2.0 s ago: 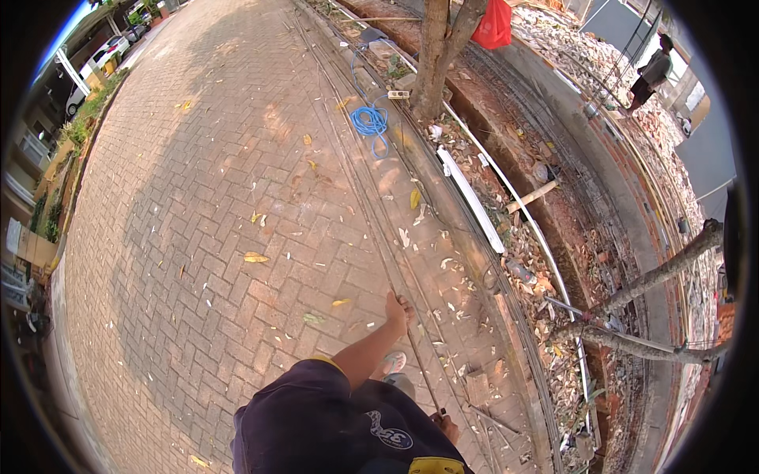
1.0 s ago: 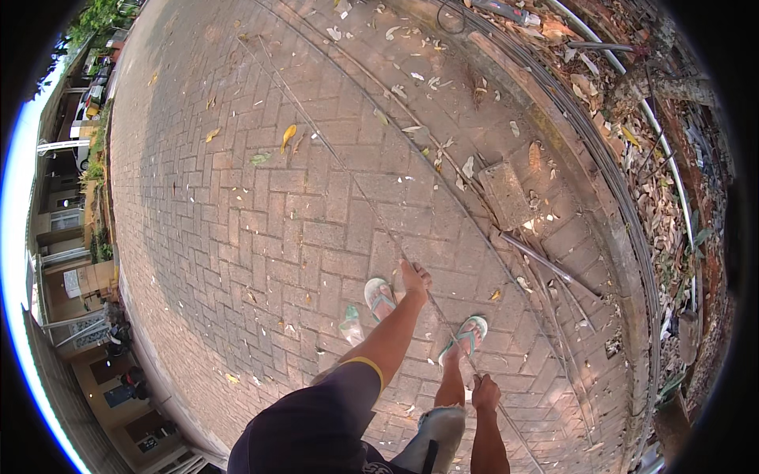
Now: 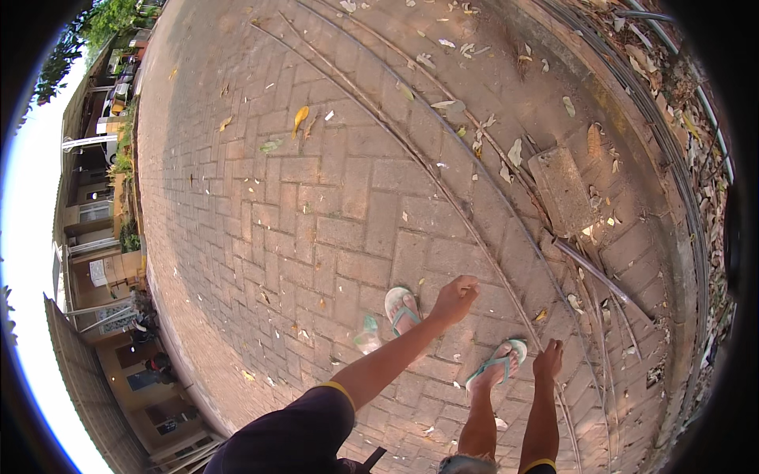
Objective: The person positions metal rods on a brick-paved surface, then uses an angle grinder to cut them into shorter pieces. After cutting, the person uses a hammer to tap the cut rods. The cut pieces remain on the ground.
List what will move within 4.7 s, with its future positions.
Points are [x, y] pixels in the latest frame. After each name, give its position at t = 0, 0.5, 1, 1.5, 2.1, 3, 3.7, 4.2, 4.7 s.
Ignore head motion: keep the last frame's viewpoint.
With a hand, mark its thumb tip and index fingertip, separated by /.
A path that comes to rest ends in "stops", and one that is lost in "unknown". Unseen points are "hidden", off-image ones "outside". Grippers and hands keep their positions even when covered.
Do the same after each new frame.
paving brick: [563, 192] [559, 183] [568, 227] [532, 407] [548, 208] [328, 97] [267, 27] [266, 51] [260, 62]
left hand: [476, 289]/[474, 281] [397, 375]/[396, 373] [380, 387]/[383, 382] [269, 403]/[274, 403] [238, 369]/[242, 369] [173, 163]/[180, 167] [156, 117]/[159, 122] [181, 105]/[184, 103] [205, 83]/[209, 82]
right hand: [538, 356]/[552, 341] [553, 222]/[585, 186] [568, 273]/[587, 231] [520, 445]/[565, 404] [544, 270]/[568, 214] [302, 163]/[376, 94] [257, 41]/[276, 23] [250, 65]/[269, 53] [270, 70]/[279, 68]

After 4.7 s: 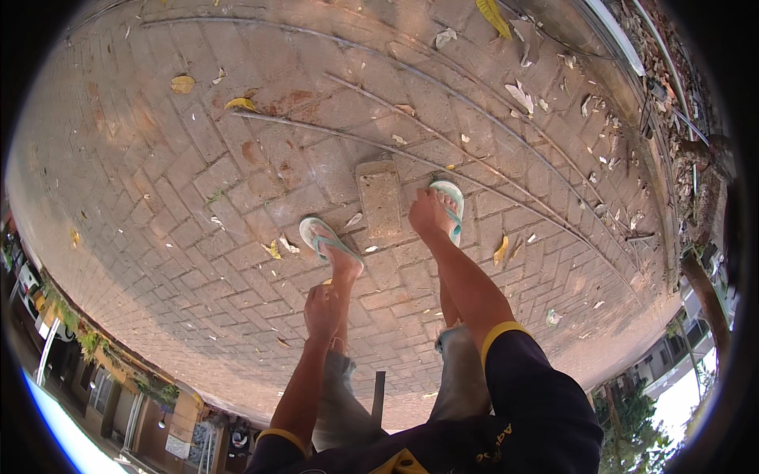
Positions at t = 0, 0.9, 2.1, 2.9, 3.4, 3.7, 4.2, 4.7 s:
long gray metal rod: [567, 230] [547, 212] [552, 238] [552, 241] [552, 250] [554, 251] [550, 260] [548, 245]
left hand: [333, 295]/[331, 287] [297, 124]/[298, 112] [317, 135]/[313, 130] [341, 162]/[336, 158] [338, 161]/[333, 155] [340, 161]/[331, 156] [341, 160]/[331, 156] [351, 125]/[346, 120]
right hand: [415, 207]/[419, 195] [477, 181]/[480, 172] [520, 215]/[519, 210] [520, 221]/[519, 218] [516, 227]/[516, 224] [515, 226]/[515, 223] [502, 190]/[505, 185] [489, 190]/[491, 185]

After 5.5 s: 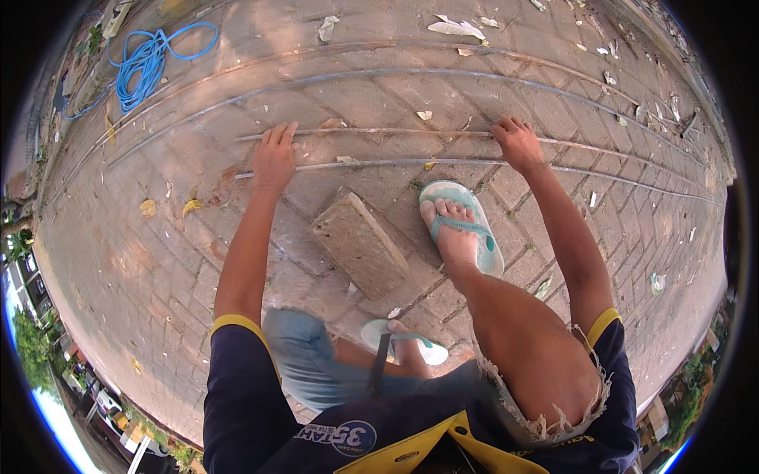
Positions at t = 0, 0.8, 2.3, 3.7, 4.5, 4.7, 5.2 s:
long gray metal rod: [605, 177] [605, 177] [605, 177] [601, 174] [597, 164] [594, 163] [599, 147]
long rusty metal rod: [605, 150] [593, 168] [614, 202] [602, 184] [602, 184] [602, 184] [604, 171]
left hand: [296, 146]/[296, 129] [289, 176]/[284, 177] [329, 226]/[321, 228] [331, 168]/[325, 159] [316, 166]/[316, 164] [310, 162]/[313, 158] [328, 171]/[326, 163]
right hand: [502, 141]/[494, 132] [515, 161]/[511, 152] [540, 197]/[532, 190] [521, 164]/[517, 157] [530, 159]/[526, 156] [532, 157]/[529, 152] [502, 165]/[498, 153]

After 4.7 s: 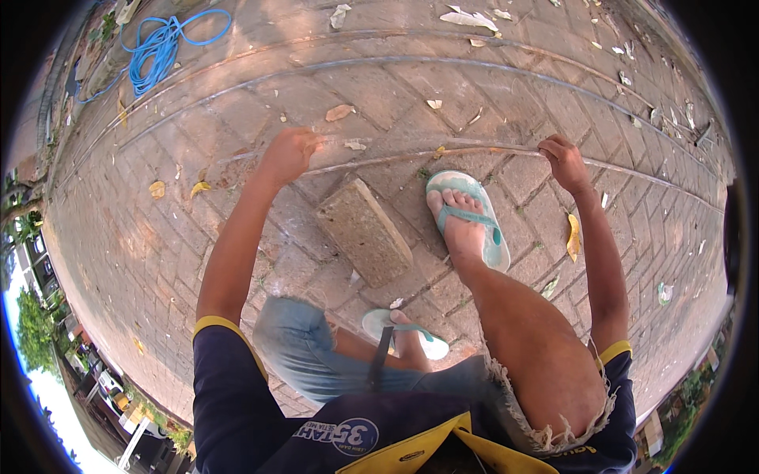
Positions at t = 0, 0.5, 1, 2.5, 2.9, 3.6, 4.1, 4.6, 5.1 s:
long gray metal rod: [607, 165] [622, 152] stops
long rusty metal rod: [607, 167] [614, 163] [614, 160] [598, 203] [613, 199] [638, 201] stops
left hand: [318, 147]/[321, 143] [335, 157]/[335, 148] [299, 174]/[298, 163] [280, 210]/[269, 218] [276, 210]/[267, 210] [265, 216]/[252, 197] [204, 325]/[195, 297] [190, 410]/[190, 391] unknown
right hand: [543, 152]/[541, 147] [513, 159]/[509, 147] [528, 147]/[527, 140] [491, 212]/[485, 206] [489, 208]/[483, 200] [513, 161]/[515, 134] [540, 310]/[551, 275] [630, 417]/[635, 400] unknown

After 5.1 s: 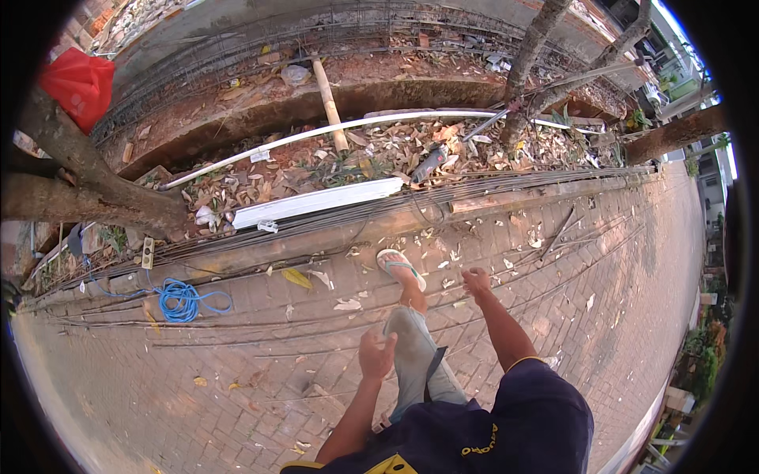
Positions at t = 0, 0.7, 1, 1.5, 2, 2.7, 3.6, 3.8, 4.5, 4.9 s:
gray corded angle grinder: [429, 164] [438, 162] [449, 167] [401, 410] hidden hidden outside outside [302, 443] [324, 435]
left hand: [397, 339]/[379, 331] [460, 277]/[451, 275] [449, 281]/[438, 278] outside outside unknown
right hand: [460, 273]/[468, 273] [432, 169]/[436, 173] [459, 181]/[451, 183] [434, 425]/[402, 385] outside unknown

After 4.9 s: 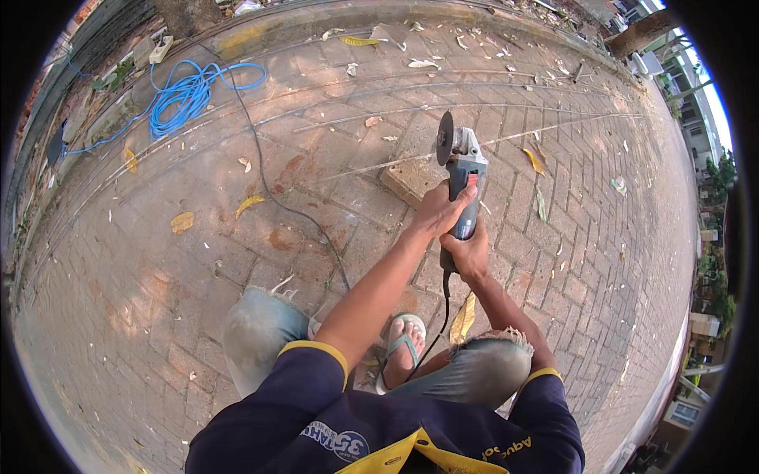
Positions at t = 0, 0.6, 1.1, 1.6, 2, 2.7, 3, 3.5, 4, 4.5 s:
gray corded angle grinder: [461, 187] [450, 200] [438, 193] [436, 199] [433, 183] [443, 179] [454, 180] [449, 179] [444, 187] [441, 192]
left hand: [468, 189]/[455, 193] [345, 181]/[346, 182] [344, 189]/[343, 189] [344, 187]/[340, 185] [430, 190]/[426, 204] [442, 181]/[444, 199] [452, 186]/[452, 199] [450, 179]/[449, 201] [450, 210]/[449, 207] [452, 216]/[445, 216]
right hand: [444, 236]/[461, 216] [433, 249]/[446, 232] [424, 241]/[434, 224] [424, 247]/[434, 226] [412, 226]/[432, 213] [425, 227]/[459, 211] [432, 228]/[466, 213] [430, 225]/[461, 215] [423, 230]/[455, 215] [427, 227]/[451, 222]

